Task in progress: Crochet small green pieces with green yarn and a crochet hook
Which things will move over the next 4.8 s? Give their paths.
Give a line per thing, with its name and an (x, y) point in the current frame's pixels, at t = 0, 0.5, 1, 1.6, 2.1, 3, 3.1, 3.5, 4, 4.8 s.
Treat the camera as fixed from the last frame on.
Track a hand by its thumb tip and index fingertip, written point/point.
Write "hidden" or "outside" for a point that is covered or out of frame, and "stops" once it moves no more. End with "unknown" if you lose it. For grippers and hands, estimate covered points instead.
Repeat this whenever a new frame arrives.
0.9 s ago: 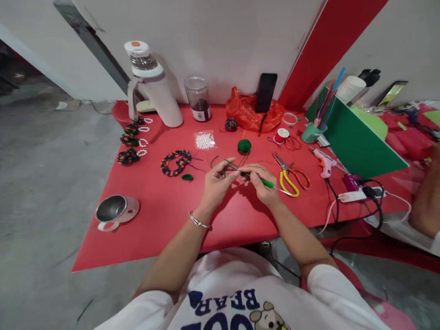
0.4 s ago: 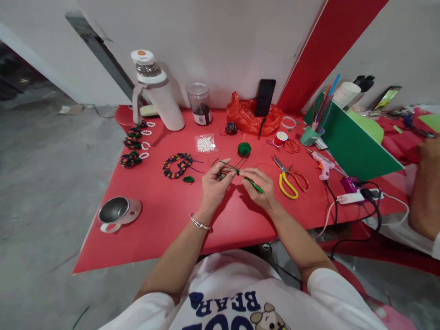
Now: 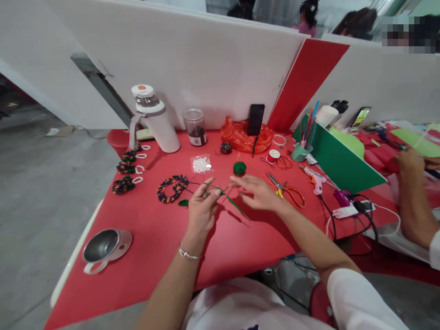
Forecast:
green-handled crochet hook: (234, 205) (236, 203) (233, 201) (244, 204) (242, 208) (245, 206) (245, 206) (244, 206) (241, 210) (252, 203)
small green crochet piece in progress: (223, 192) (225, 193) (220, 191) (224, 191) (226, 191) (224, 198) (224, 198) (226, 196) (227, 191) (228, 200)
left hand: (221, 191)/(214, 180) (222, 188)/(216, 181) (218, 188)/(212, 179) (226, 191)/(214, 177) (225, 191)/(215, 178) (222, 197)/(219, 185) (222, 196)/(219, 184) (225, 196)/(220, 180) (226, 193)/(218, 178) (226, 198)/(221, 185)
right hand: (239, 192)/(228, 178) (249, 131)/(249, 125) (235, 166)/(231, 153) (233, 200)/(224, 196) (231, 206)/(224, 197) (236, 210)/(228, 207) (236, 210)/(229, 207) (232, 207)/(228, 203) (230, 209)/(226, 200) (240, 206)/(235, 207)

